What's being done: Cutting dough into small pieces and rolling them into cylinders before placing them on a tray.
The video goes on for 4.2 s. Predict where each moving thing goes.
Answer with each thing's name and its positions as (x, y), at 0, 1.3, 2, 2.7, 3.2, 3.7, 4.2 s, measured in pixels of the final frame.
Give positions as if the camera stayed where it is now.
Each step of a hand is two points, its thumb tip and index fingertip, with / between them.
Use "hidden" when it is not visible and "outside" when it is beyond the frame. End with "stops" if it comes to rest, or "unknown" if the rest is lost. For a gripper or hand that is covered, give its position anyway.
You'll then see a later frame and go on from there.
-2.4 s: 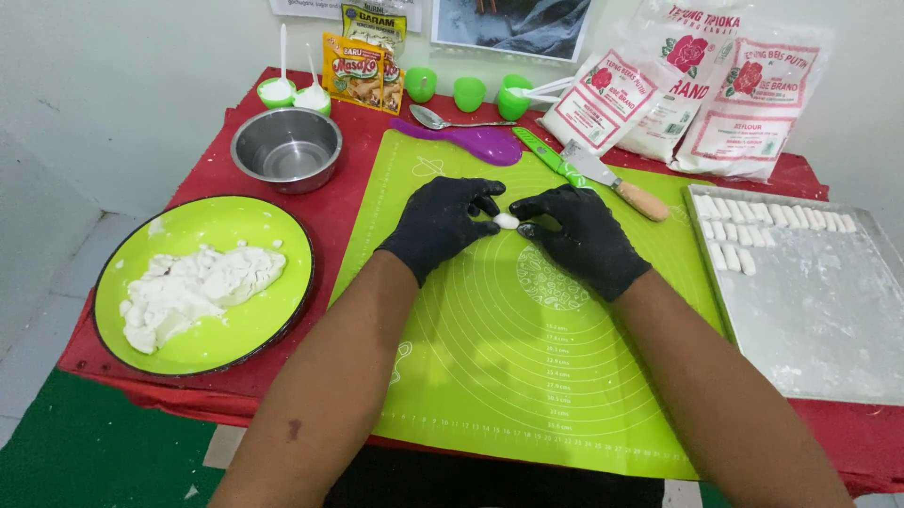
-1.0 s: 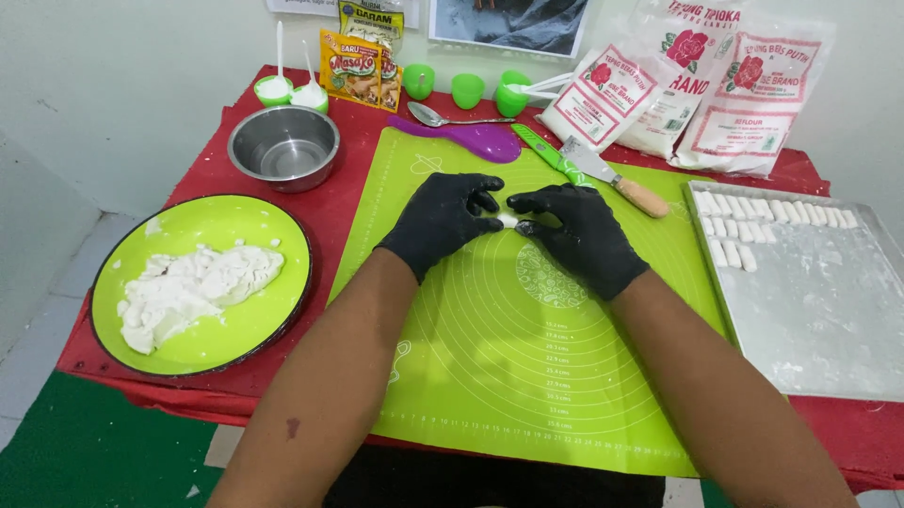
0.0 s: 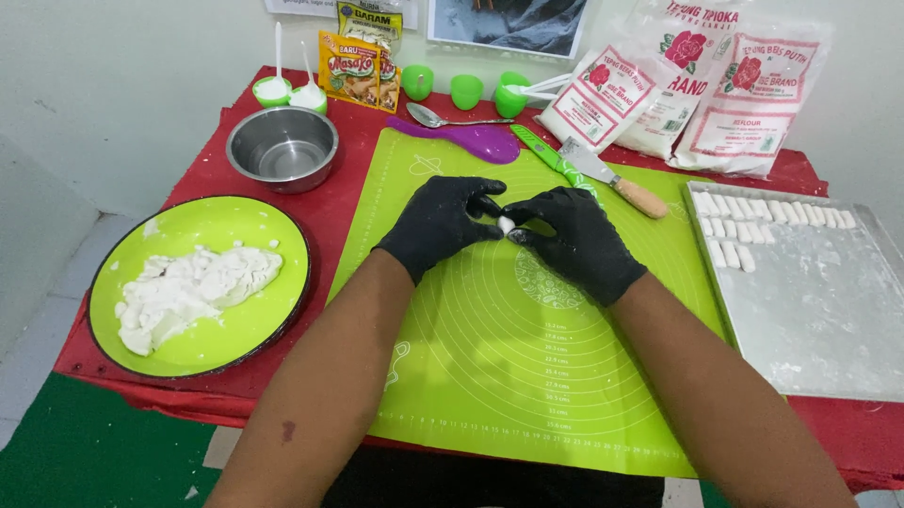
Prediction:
small white dough piece: (506, 224) hidden hidden (565, 285) (532, 258) (502, 235) (556, 280)
left hand: (504, 231)/(502, 186) (479, 181)/(471, 172) (477, 183)/(472, 173) (480, 184)/(473, 175) (474, 170)/(468, 164) (412, 116)/(404, 91) (443, 137)/(436, 105)
right hand: (506, 234)/(505, 218) (523, 279)/(498, 234) (550, 269)/(526, 249) (590, 337)/(571, 301) (492, 280)/(478, 227) (451, 171)/(428, 136) (584, 352)/(559, 297)

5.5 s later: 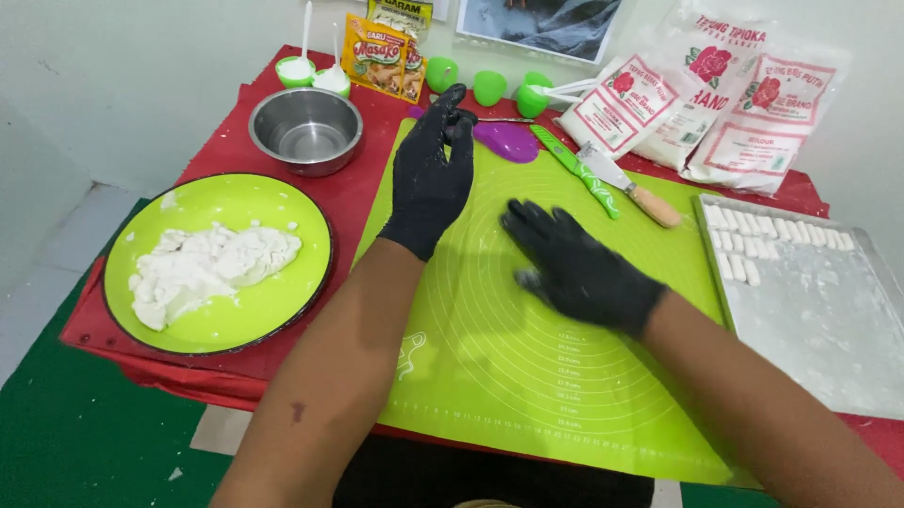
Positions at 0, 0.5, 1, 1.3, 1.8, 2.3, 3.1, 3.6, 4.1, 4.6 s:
small white dough piece: hidden (580, 287) (576, 285) (574, 285) (570, 283) (561, 278) (546, 270) (529, 246) (515, 227) hidden
left hand: (460, 123)/(459, 90) (469, 130)/(471, 102) (454, 118)/(453, 88) (452, 115)/(452, 81) (481, 188)/(479, 166) (473, 153)/(471, 141) (477, 175)/(472, 142) (472, 170)/(465, 141) (432, 125)/(433, 102) (447, 129)/(444, 105)
right hand: (517, 276)/(502, 218) (602, 330)/(595, 266) (454, 184)/(440, 144) (474, 172)/(462, 138) (611, 343)/(593, 287) (480, 248)/(462, 206) (567, 346)/(547, 280) (527, 319)/(506, 261) (459, 132)/(447, 106) (553, 336)/(532, 271)

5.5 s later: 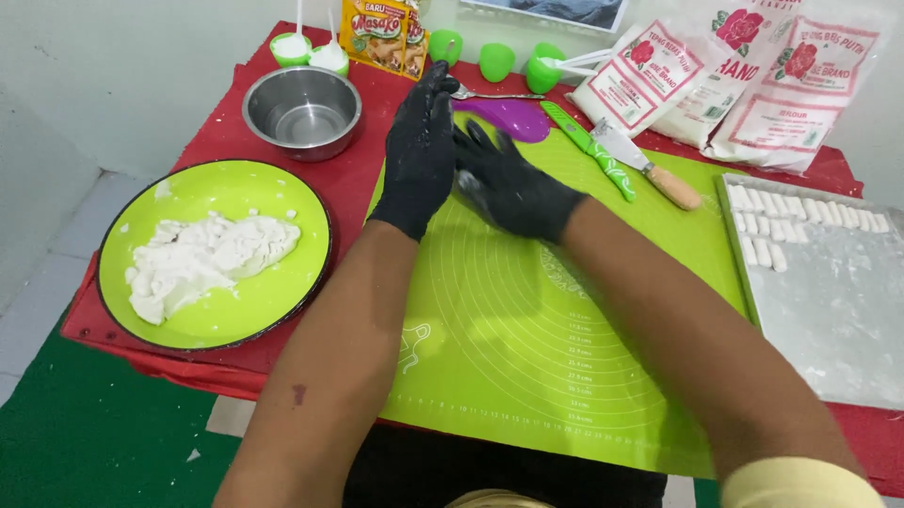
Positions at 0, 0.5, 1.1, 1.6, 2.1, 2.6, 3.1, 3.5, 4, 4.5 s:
small white dough piece: hidden hidden (580, 272) (546, 238) (519, 210) stops
left hand: (440, 97)/(441, 68) (436, 95)/(438, 66) (445, 97)/(442, 64) (426, 90)/(426, 52) (501, 137)/(493, 122) (515, 211)/(510, 202) stops
right hand: (459, 181)/(442, 136) (496, 257)/(485, 193) (607, 352)/(600, 275) (465, 191)/(432, 139) (525, 209)/(520, 169) (531, 208)/(531, 197) (530, 212)/(530, 199) (524, 212)/(530, 205) (532, 212)/(534, 196) (525, 210)/(524, 198)

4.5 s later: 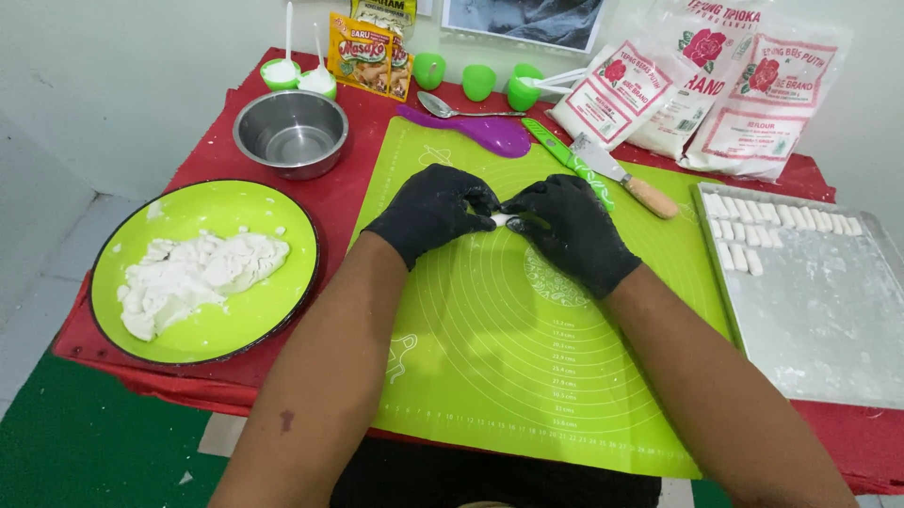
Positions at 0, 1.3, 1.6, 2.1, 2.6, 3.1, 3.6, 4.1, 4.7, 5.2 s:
small white dough piece: (503, 219) hidden (552, 281) (523, 253) (496, 226) (500, 228) (501, 226) (503, 227) stops
left hand: (498, 224)/(493, 211) (479, 185)/(483, 175) (484, 184)/(481, 175) (479, 160)/(478, 152) (404, 92)/(414, 65) (497, 239)/(490, 219) (496, 232)/(492, 214) (497, 232)/(493, 216) (501, 232)/(495, 215) (502, 236)/(501, 204)
right hand: (507, 222)/(506, 210) (503, 287)/(491, 225) (586, 356)/(569, 315) (497, 297)/(477, 241) (436, 132)/(423, 108) (514, 229)/(513, 215) (510, 233)/(514, 218) (509, 234)/(517, 215) (511, 231)/(516, 217) (504, 240)/(514, 220)

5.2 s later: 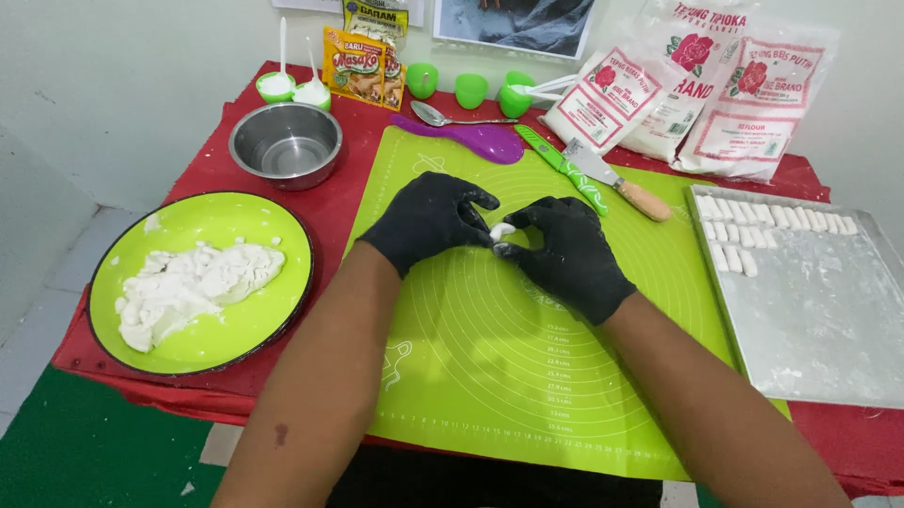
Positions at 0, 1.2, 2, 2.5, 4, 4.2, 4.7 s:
small white dough piece: (501, 230) (503, 228) (504, 230) (506, 240) hidden (521, 246) (524, 234)
left hand: (495, 241)/(495, 210) (502, 239)/(505, 194) (491, 238)/(500, 196) (484, 204)/(495, 187) (492, 180)/(492, 164) (489, 182)/(490, 164) (485, 195)/(487, 179)
right hand: (498, 245)/(507, 225) (503, 242)/(508, 222) (504, 233)/(501, 221) (516, 246)/(500, 227) (525, 261)/(515, 250) (525, 251)/(504, 233) (517, 239)/(513, 217)

